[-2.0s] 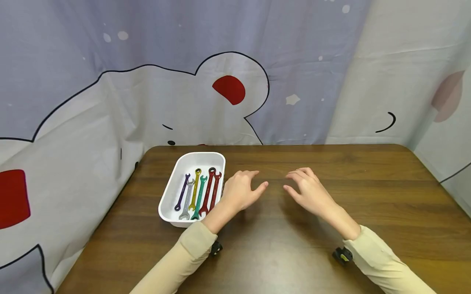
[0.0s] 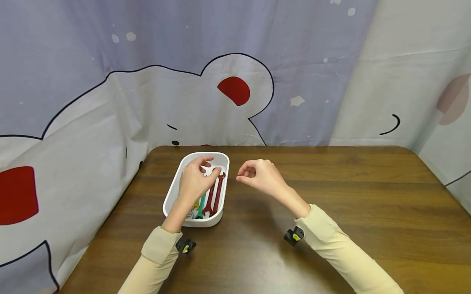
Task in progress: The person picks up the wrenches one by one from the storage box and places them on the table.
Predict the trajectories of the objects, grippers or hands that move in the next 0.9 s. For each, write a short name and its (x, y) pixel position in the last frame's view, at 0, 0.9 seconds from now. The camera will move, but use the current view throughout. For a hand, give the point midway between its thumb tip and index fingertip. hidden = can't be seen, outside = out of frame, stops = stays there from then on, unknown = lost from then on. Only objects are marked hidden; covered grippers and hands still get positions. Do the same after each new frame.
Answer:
left hand: (215, 163) (194, 164)
right hand: (236, 177) (218, 173)

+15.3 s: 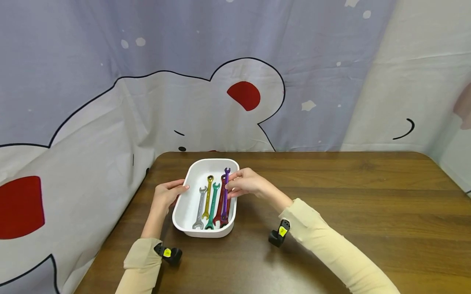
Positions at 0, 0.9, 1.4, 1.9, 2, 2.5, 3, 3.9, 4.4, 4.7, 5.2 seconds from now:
purple wrench: (226, 194) (239, 195) (243, 196) (244, 199) (244, 200) stops
right hand: (223, 185) (236, 185) (241, 187) (241, 190) (241, 191) (242, 192) (241, 192) (242, 194) stops

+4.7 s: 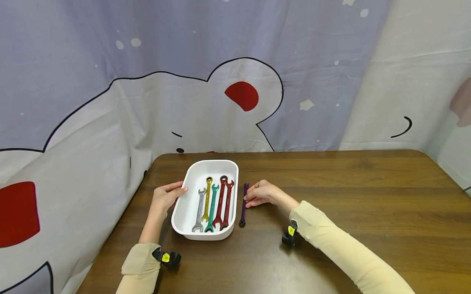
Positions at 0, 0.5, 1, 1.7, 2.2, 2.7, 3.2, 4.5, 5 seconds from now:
right hand: (242, 196) (243, 196) (243, 196) (243, 196) (244, 196) (244, 190) (243, 187) (229, 181) (223, 183)

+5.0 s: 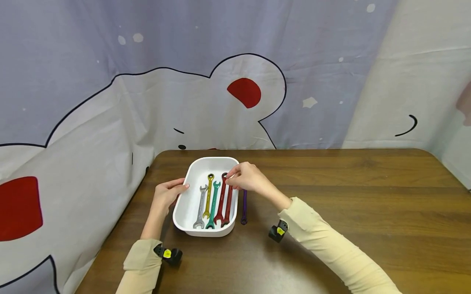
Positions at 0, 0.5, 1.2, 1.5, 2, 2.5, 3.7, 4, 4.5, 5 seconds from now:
right hand: (225, 180) (219, 183) (210, 186) (208, 186) (204, 191) (201, 193) (200, 200) stops

